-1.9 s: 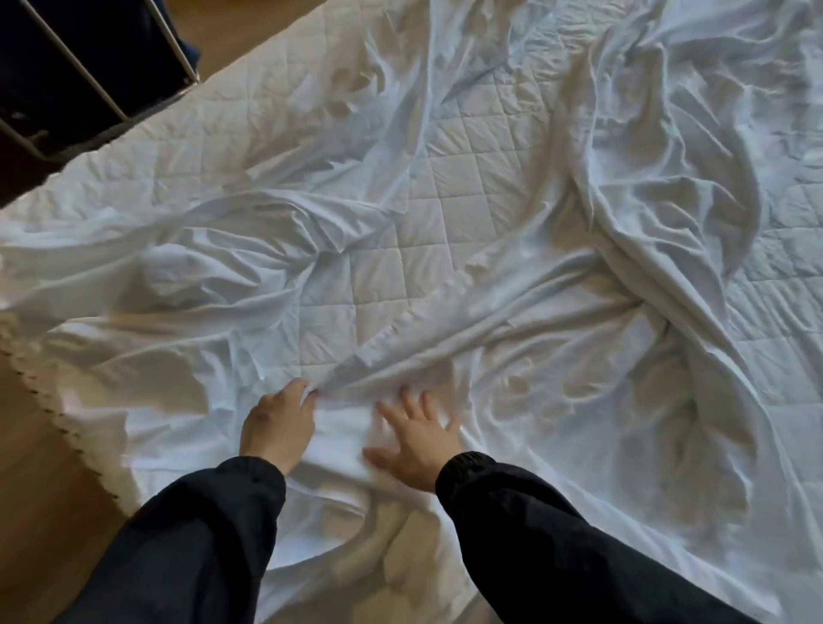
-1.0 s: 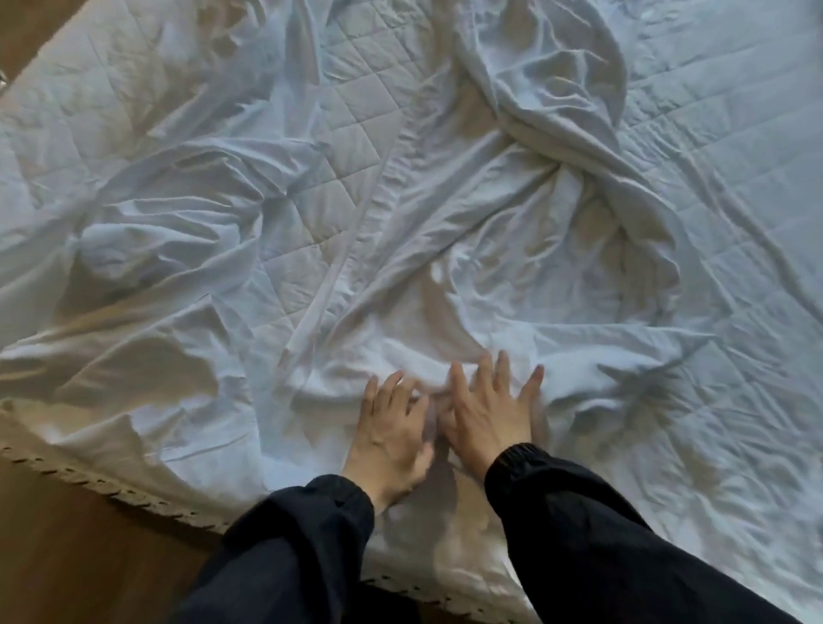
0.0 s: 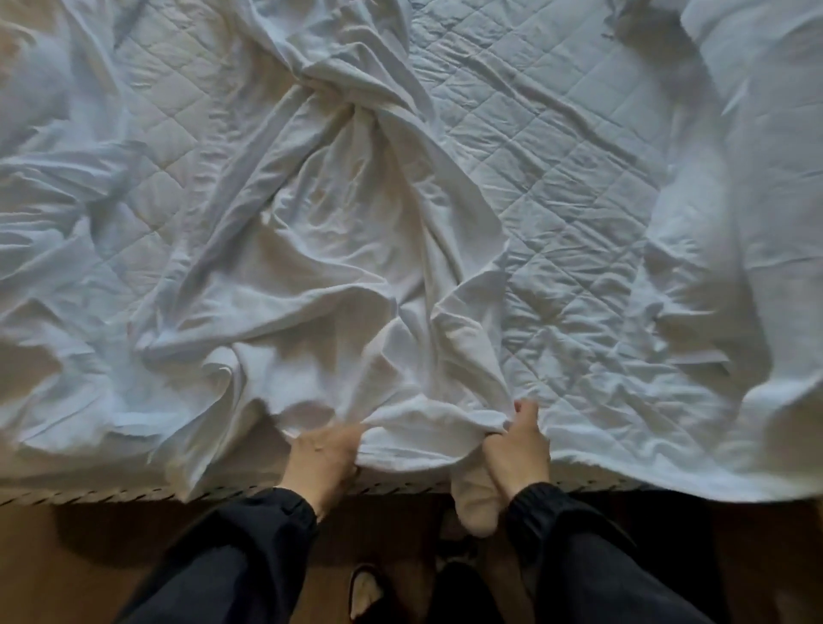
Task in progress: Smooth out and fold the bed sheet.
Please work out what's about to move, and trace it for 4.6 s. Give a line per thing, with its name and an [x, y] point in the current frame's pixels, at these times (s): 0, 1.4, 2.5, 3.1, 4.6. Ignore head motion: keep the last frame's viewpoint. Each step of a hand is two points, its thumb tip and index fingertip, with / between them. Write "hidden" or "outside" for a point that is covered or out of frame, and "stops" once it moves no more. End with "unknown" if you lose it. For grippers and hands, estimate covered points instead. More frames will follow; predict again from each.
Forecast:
white bed sheet: [341, 238] [329, 305] [297, 303] [231, 353] [254, 314]
left hand: [357, 463]/[383, 436] [453, 440]/[435, 426] [207, 489]/[209, 475] [149, 581]/[158, 612] [150, 538]/[144, 534]
right hand: [497, 443]/[501, 409] [385, 527]/[366, 503] [224, 465]/[191, 425] [147, 533]/[139, 517] [253, 505]/[256, 483]

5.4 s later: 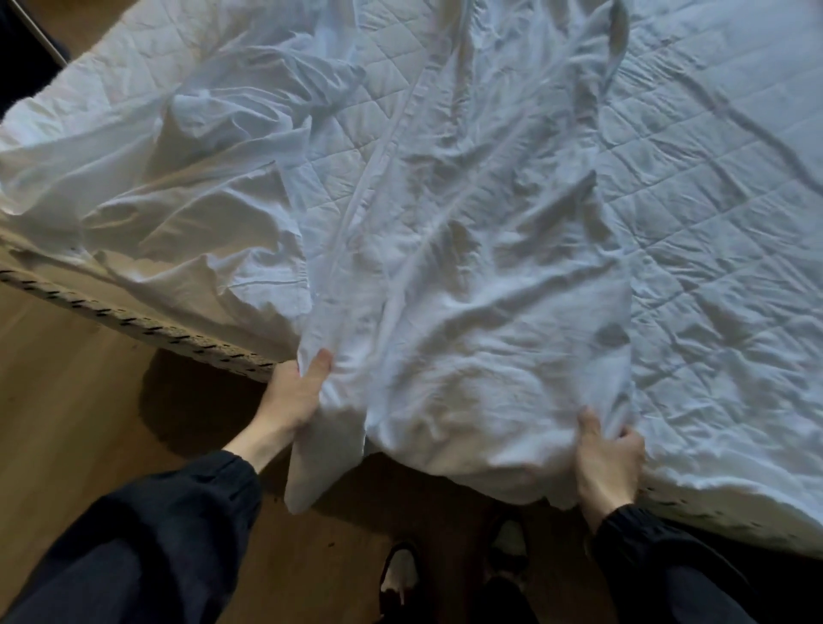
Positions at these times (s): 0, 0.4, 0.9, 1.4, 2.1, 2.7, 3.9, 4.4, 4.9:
white bed sheet: [489, 257] [493, 254] [498, 228] [575, 5] outside [515, 72] [569, 48] [545, 24] outside
left hand: [331, 345]/[342, 365] [285, 313]/[293, 342] [318, 324]/[327, 340] [311, 53]/[324, 86] outside [433, 196]/[472, 136] [436, 186]/[500, 179] [397, 187]/[454, 200] outside
right hand: [588, 405]/[607, 426] [640, 423]/[653, 424] [629, 389]/[630, 404] [799, 157]/[804, 182] [712, 6]/[725, 23] [546, 202]/[532, 146] [625, 216]/[601, 224] [608, 240]/[592, 244] outside/[658, 6]

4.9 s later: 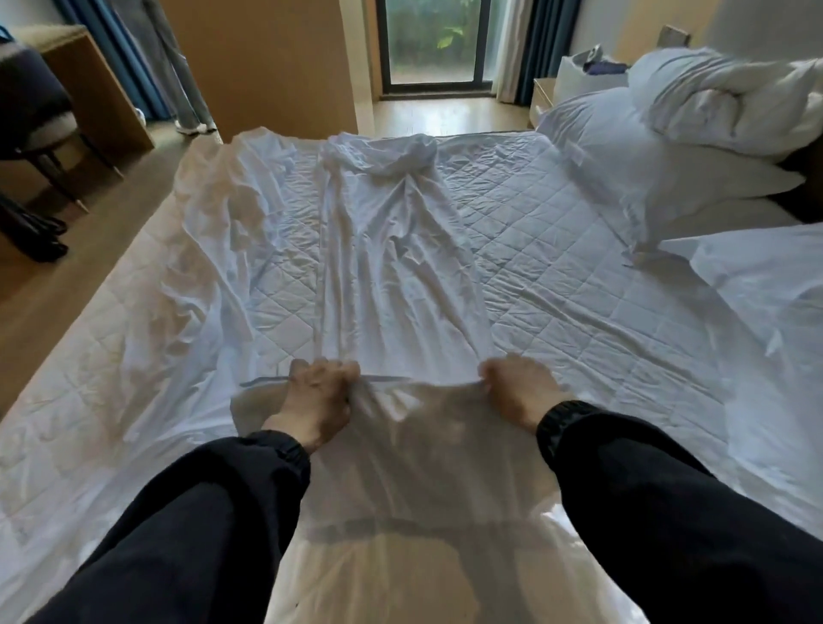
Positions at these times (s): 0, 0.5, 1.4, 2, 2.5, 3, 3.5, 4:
white bed sheet: [409, 354] [407, 356] [398, 376] [415, 530] [391, 433] [402, 372] [412, 384] [417, 397]
left hand: [334, 390]/[349, 380] [377, 511]/[385, 431] [334, 492]/[380, 452] outside [360, 513]/[356, 514] [371, 445]/[374, 404] [383, 509]/[399, 442] [361, 511]/[402, 454]
right hand: [491, 380]/[483, 375] [442, 505]/[429, 432] [452, 476]/[438, 471] outside [481, 515]/[477, 511] [440, 466]/[430, 419] [462, 495]/[445, 456] [478, 495]/[458, 482]

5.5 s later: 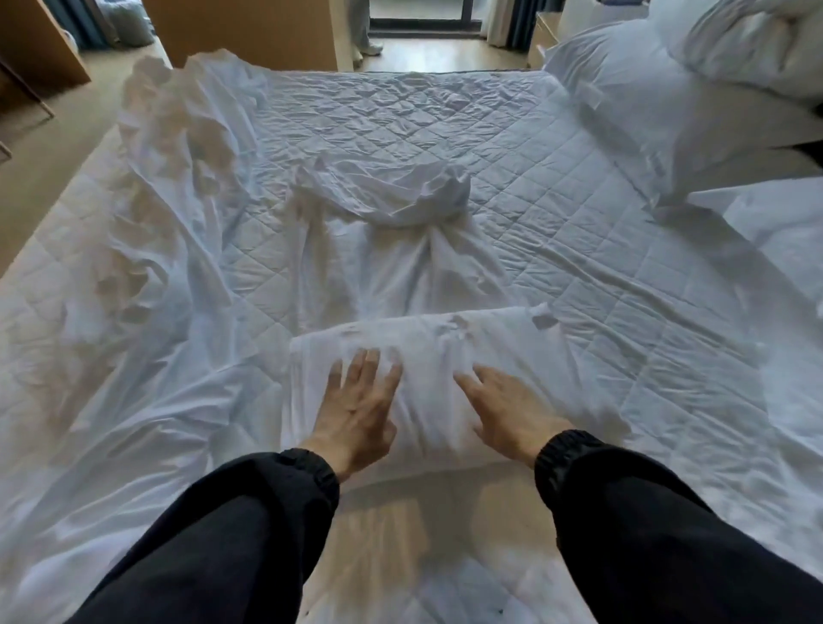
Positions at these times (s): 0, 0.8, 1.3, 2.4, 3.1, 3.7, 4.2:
white bed sheet: [424, 341] [420, 357] [455, 509] [419, 386] [429, 391] [452, 566] [441, 524]
left hand: [388, 412]/[397, 350] [368, 474]/[414, 415] outside/[435, 603] [372, 444]/[382, 378] [372, 493]/[403, 424] outside/[417, 619] [379, 550]/[393, 528]
right hand: [479, 413]/[456, 366] [496, 469]/[477, 451] outside/[499, 616] [465, 417]/[449, 385] [467, 462]/[450, 441] outside [497, 571]/[500, 564]

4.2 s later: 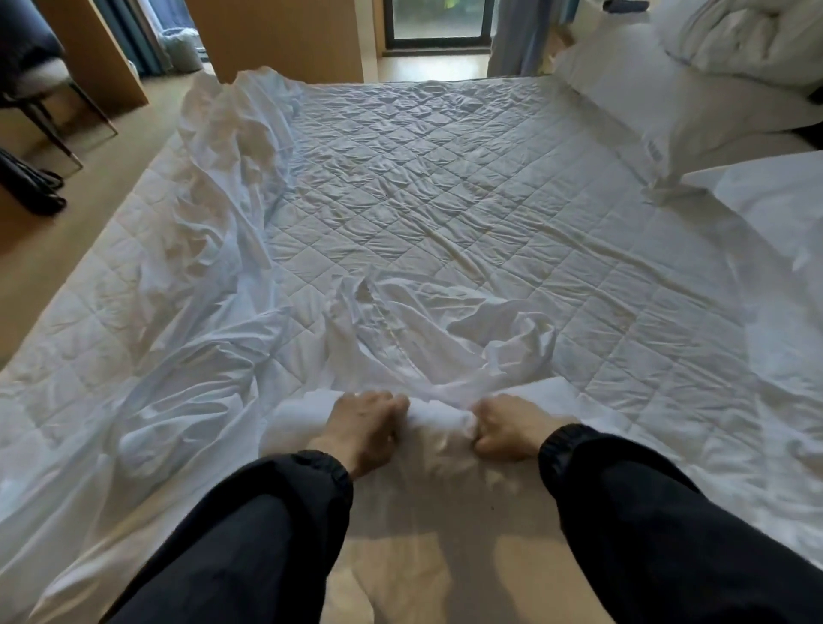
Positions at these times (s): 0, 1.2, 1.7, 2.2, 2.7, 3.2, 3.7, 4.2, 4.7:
white bed sheet: [437, 405] [448, 342] [460, 401] [473, 493] [467, 345] [463, 330] [471, 334] [610, 373] [626, 395]
left hand: [388, 421]/[399, 409] [392, 393]/[420, 347] [390, 452]/[428, 401] [413, 528]/[442, 489] [423, 360]/[427, 316] [397, 397]/[427, 338] [388, 387]/[421, 343] [516, 371]/[557, 351] [569, 378]/[525, 351]
right hand: [480, 440]/[484, 437] [461, 397]/[453, 381] [473, 436]/[460, 425] [494, 515]/[482, 507] [481, 356]/[483, 314] [489, 388]/[468, 343] [498, 374]/[484, 363] [595, 428]/[590, 403] [588, 377]/[602, 346]

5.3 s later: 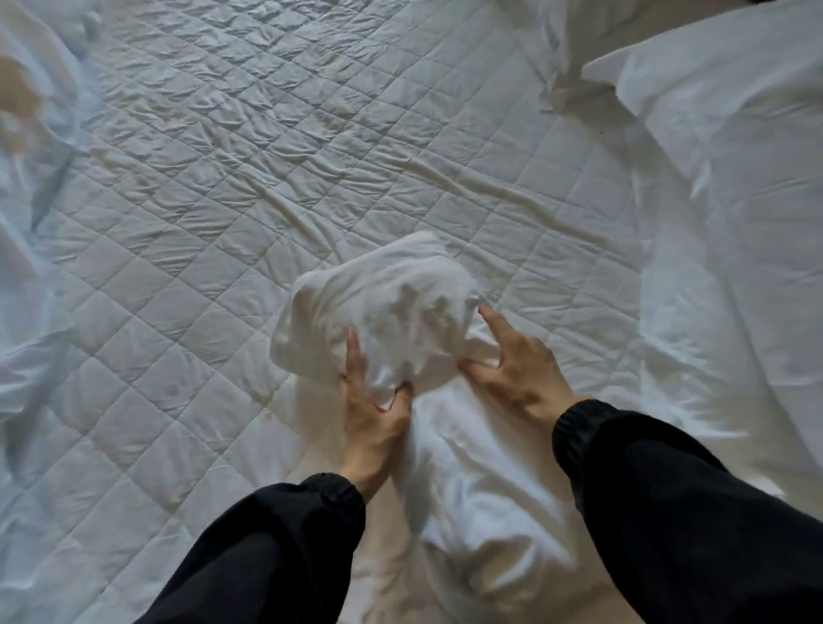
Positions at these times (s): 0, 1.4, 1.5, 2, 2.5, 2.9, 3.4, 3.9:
white bed sheet: [444, 412] [406, 399] [406, 399] hidden hidden hidden hidden hidden
crumpled white bed sheet: [28, 289] [28, 289] [28, 289] [28, 289] outside outside outside outside
left hand: [412, 380]/[353, 323] [226, 458]/[231, 442] [135, 495]/[143, 478] outside outside outside outside outside
right hand: [460, 360]/[478, 297] [294, 457]/[295, 427] [213, 493]/[219, 460] outside outside outside [37, 553]/[75, 524] outside

